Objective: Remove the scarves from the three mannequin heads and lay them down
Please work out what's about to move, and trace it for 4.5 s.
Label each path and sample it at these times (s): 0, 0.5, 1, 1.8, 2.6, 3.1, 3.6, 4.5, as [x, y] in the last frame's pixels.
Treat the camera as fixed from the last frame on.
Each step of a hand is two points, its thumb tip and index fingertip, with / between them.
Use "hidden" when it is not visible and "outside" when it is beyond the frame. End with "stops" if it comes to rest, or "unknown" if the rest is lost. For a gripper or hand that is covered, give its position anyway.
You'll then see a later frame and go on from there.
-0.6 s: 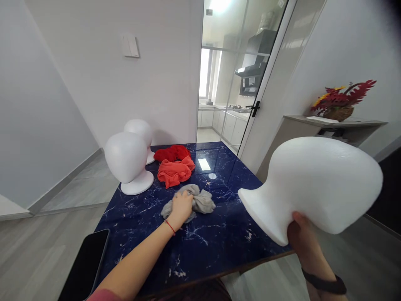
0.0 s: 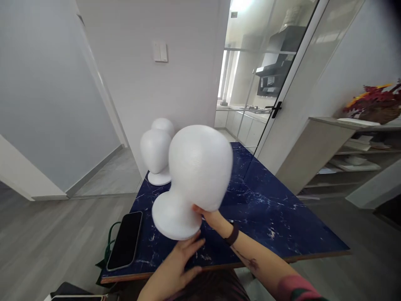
white foam mannequin head: [195, 177] [172, 183] [158, 186] stops
left hand: [197, 266]/[204, 238] [155, 252]/[155, 234] [164, 229]/[148, 213] [221, 208]/[225, 207] [216, 210]/[219, 213] [220, 214]/[221, 216] [210, 201]/[214, 201] [210, 201]/[213, 202]
right hand: [193, 208]/[195, 190] [168, 209]/[174, 193] [161, 213]/[173, 189] [203, 193]/[201, 183] [227, 178]/[224, 179] stops

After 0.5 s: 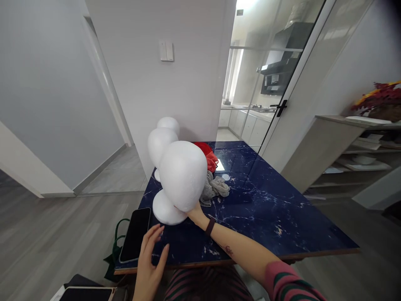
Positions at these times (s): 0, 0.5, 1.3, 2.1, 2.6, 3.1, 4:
white foam mannequin head: [180, 180] [167, 183] stops
left hand: [167, 245]/[165, 229] [174, 224]/[157, 208] [229, 205]/[232, 204] [223, 207]/[226, 209] [227, 211]/[228, 213] [217, 198]/[221, 198] [217, 198]/[220, 199]
right hand: [177, 205]/[182, 190] [170, 208]/[181, 186] [210, 190]/[208, 181] [233, 176]/[230, 176] stops

